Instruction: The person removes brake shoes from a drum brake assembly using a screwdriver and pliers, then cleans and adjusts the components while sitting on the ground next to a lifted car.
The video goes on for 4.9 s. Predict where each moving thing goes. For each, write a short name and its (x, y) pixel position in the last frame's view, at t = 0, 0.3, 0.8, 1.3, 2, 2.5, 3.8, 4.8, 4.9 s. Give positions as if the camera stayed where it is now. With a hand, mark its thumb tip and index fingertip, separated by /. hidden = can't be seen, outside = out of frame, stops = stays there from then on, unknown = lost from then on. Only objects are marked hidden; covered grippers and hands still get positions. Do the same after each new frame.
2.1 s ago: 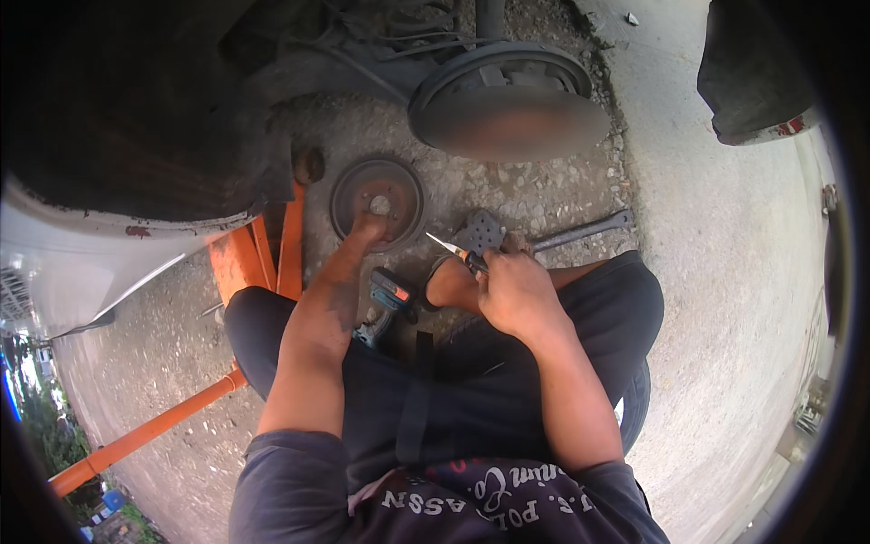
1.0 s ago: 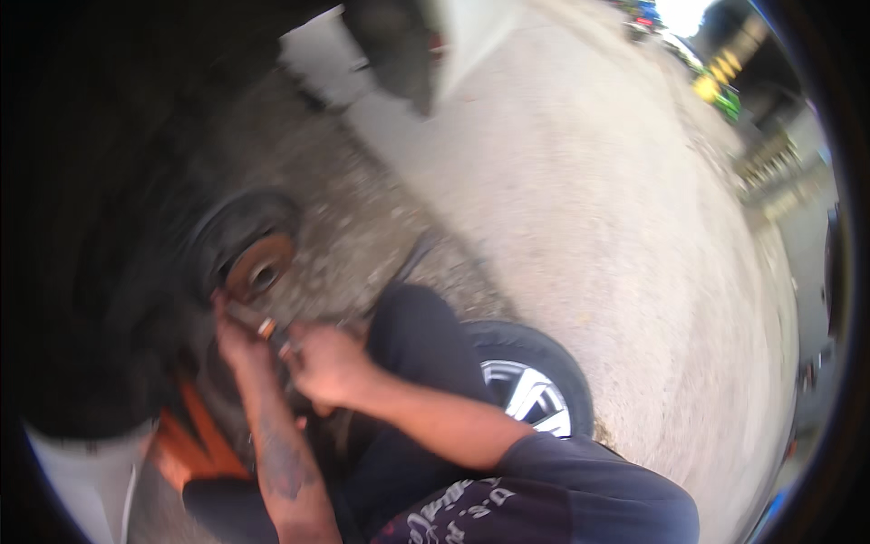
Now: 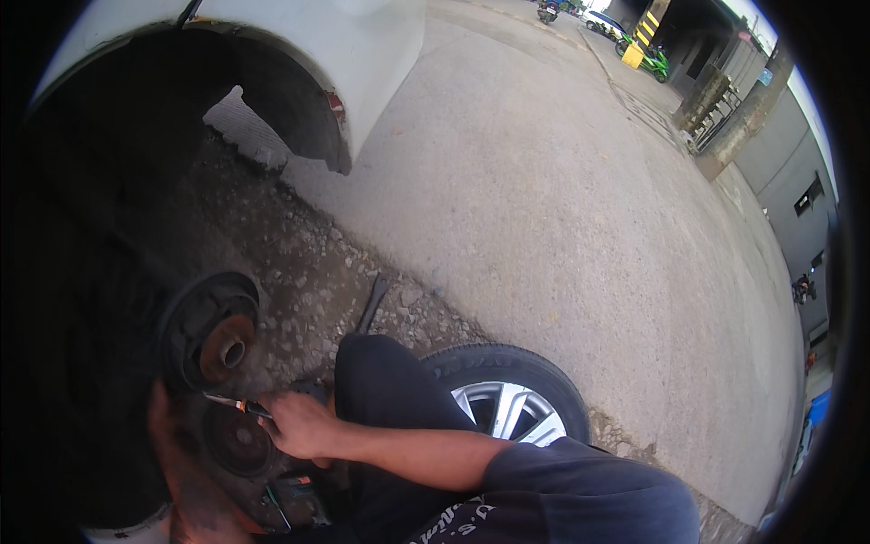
orange and black needle-nose pliers: (246, 407) (245, 410) (245, 407) (234, 383) (266, 414) (293, 401) hidden (313, 426) (313, 426)
green-handled flathead screwdriver: hidden hidden hidden hidden hidden hidden (222, 461) (268, 323) (268, 323)
left hand: (155, 377)/(167, 376) (156, 364)/(163, 367) (164, 354)/(163, 350) (162, 359)/(161, 349) (227, 427)/(235, 428) (255, 457)/(253, 454) (226, 464)/(211, 454) (234, 312)/(180, 277) (234, 310)/(180, 277)
right hand: (263, 421)/(264, 407) (264, 424)/(263, 409) (264, 423)/(266, 410) (240, 406)/(238, 389) (274, 408)/(276, 404) (318, 401)/(322, 389) (265, 442)/(296, 449) (273, 336)/(274, 315) (273, 337)/(274, 313)

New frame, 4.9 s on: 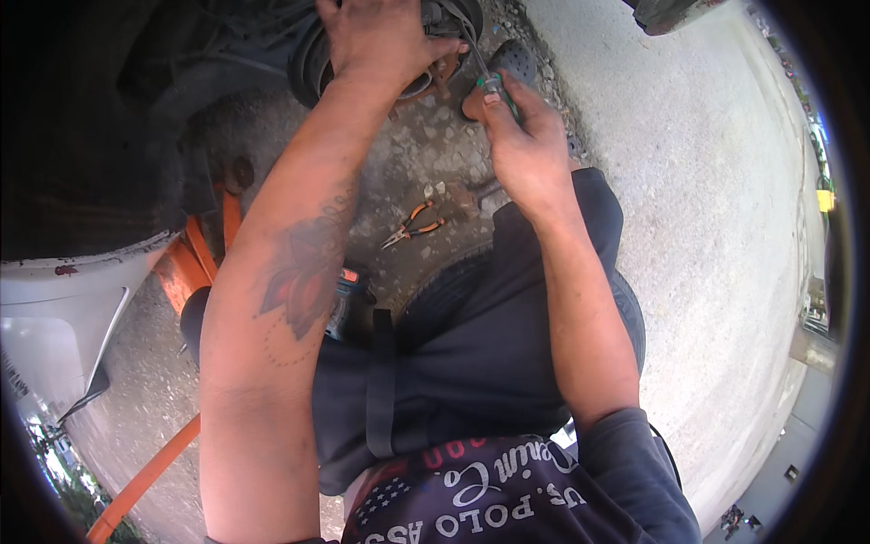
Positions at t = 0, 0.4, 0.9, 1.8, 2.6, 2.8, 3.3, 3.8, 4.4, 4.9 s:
green-handled flathead screwdriver: (488, 82) (489, 79) (485, 78) (492, 77) (507, 81) (498, 85) (511, 89) stops
right hand: (490, 97)/(498, 79) (490, 96)/(503, 71) (486, 102)/(502, 70) (493, 70)/(488, 69) (504, 69)/(495, 63) (499, 103)/(499, 78) (515, 78)/(494, 69) (512, 102)/(515, 83) (512, 90)/(517, 82) (526, 82)/(518, 96)

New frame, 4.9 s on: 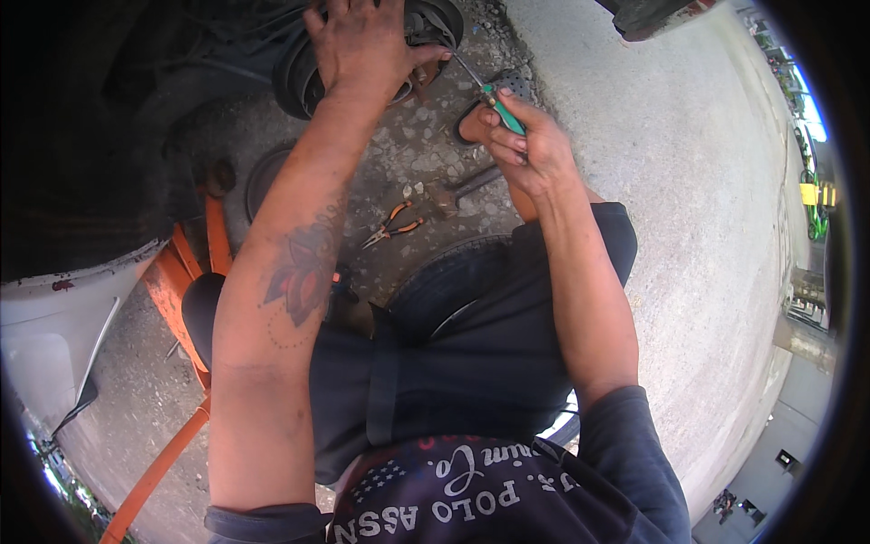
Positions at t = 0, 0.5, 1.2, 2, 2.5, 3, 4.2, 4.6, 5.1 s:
green-handled flathead screwdriver: (488, 92) (486, 87) (486, 87) (434, 90) (427, 77) (435, 74) (438, 69) (442, 80) (437, 92)
left hand: (435, 49)/outside (435, 49)/outside (434, 47)/outside (408, 50)/outside (399, 58)/outside (406, 64)/outside (419, 59)/outside (416, 73)/outside (414, 63)/(404, 2)
right hand: (503, 90)/(496, 103) (481, 103)/(497, 86) (498, 90)/(491, 85) (433, 108)/(441, 80) (432, 95)/(441, 71) (433, 88)/(427, 74) (426, 71)/(420, 72) (443, 109)/(446, 78) (448, 91)/(438, 77)

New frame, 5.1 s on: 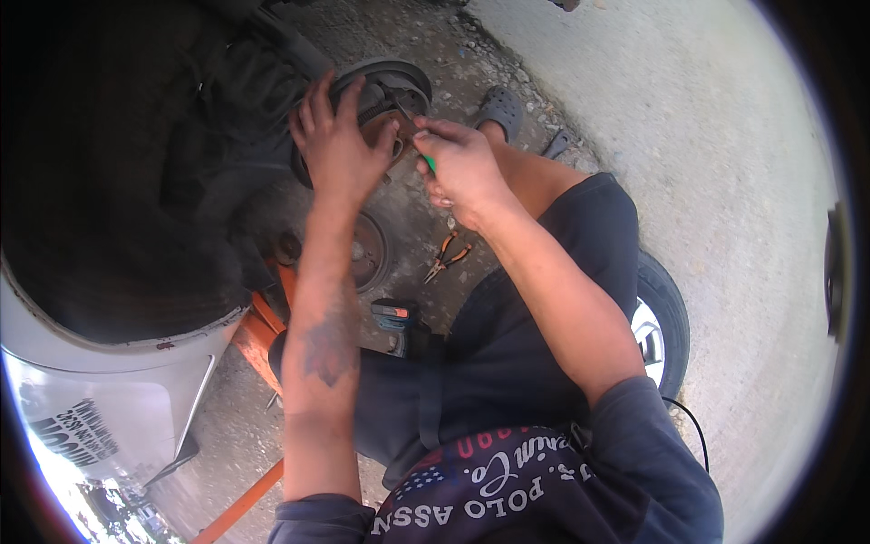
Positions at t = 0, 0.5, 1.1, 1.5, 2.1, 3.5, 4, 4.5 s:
green-handled flathead screwdriver: (419, 140) (410, 123) (422, 148) (426, 141) (428, 133) (427, 120) (452, 126) (448, 121)
left hand: (393, 123)/(360, 79) (399, 111)/(423, 112) (402, 125)/(422, 132) (408, 118)/(426, 120) (413, 118)/(437, 121) (418, 116)/(435, 114) (428, 104)/(447, 103) (426, 107)/(446, 103)
right hand: (424, 138)/(417, 126) (416, 136)/(407, 130) (422, 131)/(410, 124) (428, 129)/(416, 122) (447, 127)/(437, 119) (439, 130)/(429, 132) (461, 121)/(443, 138) (435, 131)/(444, 128)

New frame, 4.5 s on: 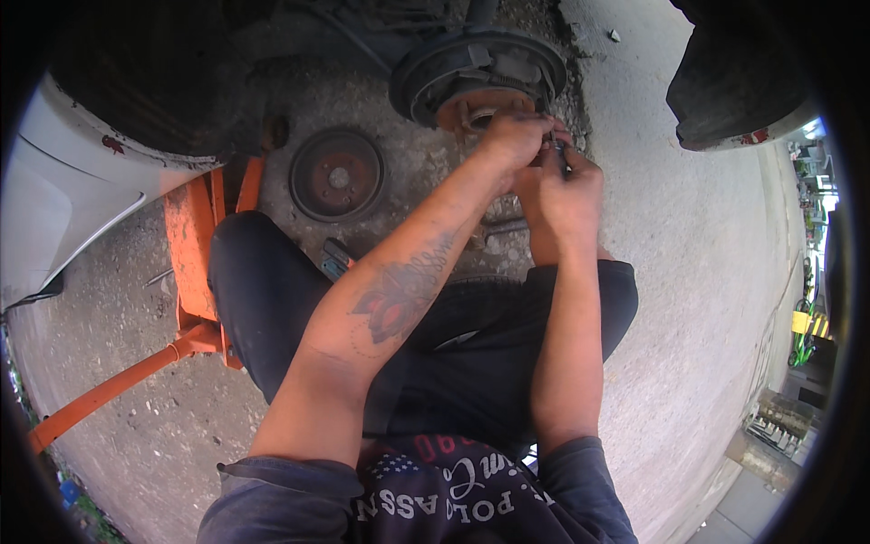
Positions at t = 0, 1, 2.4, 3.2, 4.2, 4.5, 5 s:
green-handled flathead screwdriver: (557, 144) (542, 181) (532, 117) (539, 148) (528, 141) (541, 153) (508, 147)
left hand: (549, 118)/(561, 128) (544, 135)/(528, 128) (529, 118)/(530, 122) (537, 114)/(533, 118) (535, 137)/(528, 143) (535, 111)/(530, 91) (519, 95)/(515, 70)
right hand: (551, 144)/(550, 146) (550, 152)/(538, 168) (533, 133)/(507, 145) (541, 171)/(559, 156) (535, 156)/(531, 164) (550, 154)/(543, 160) (512, 148)/(507, 155)

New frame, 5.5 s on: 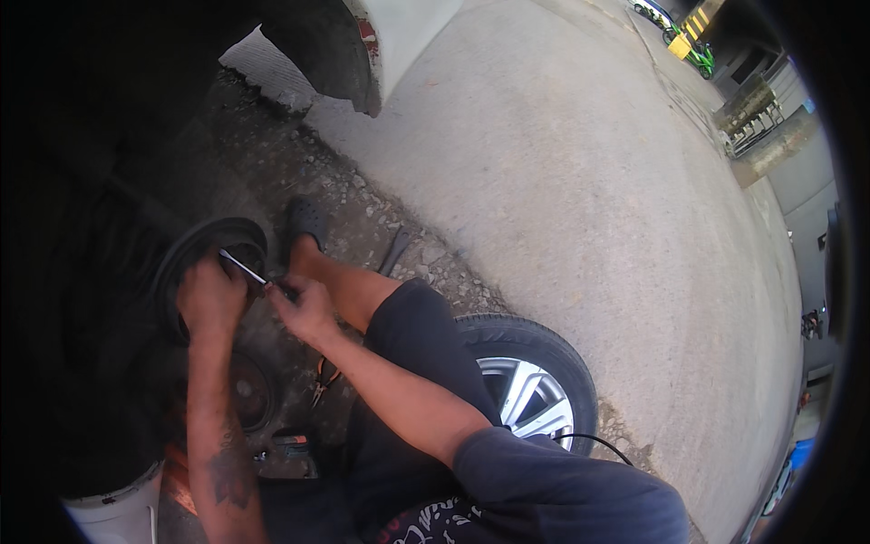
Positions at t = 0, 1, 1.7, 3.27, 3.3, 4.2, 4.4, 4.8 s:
green-handled flathead screwdriver: (269, 286) (269, 281) (261, 285) (294, 309) (295, 307) (235, 288) hidden hidden
left hand: (228, 265)/(216, 249) (225, 270)/(207, 242) (216, 254)/(210, 242) (264, 409)/(261, 407) (256, 410)/(254, 410) (154, 290)/(150, 291) (138, 292)/(160, 304) (143, 294)/(165, 308)
right hand: (269, 287)/(274, 287) (272, 282)/(281, 291) (260, 276)/(263, 301) (299, 317)/(309, 310) (299, 319)/(309, 310) (232, 298)/(235, 278) (227, 284)/(237, 268) (306, 259)/(310, 255)

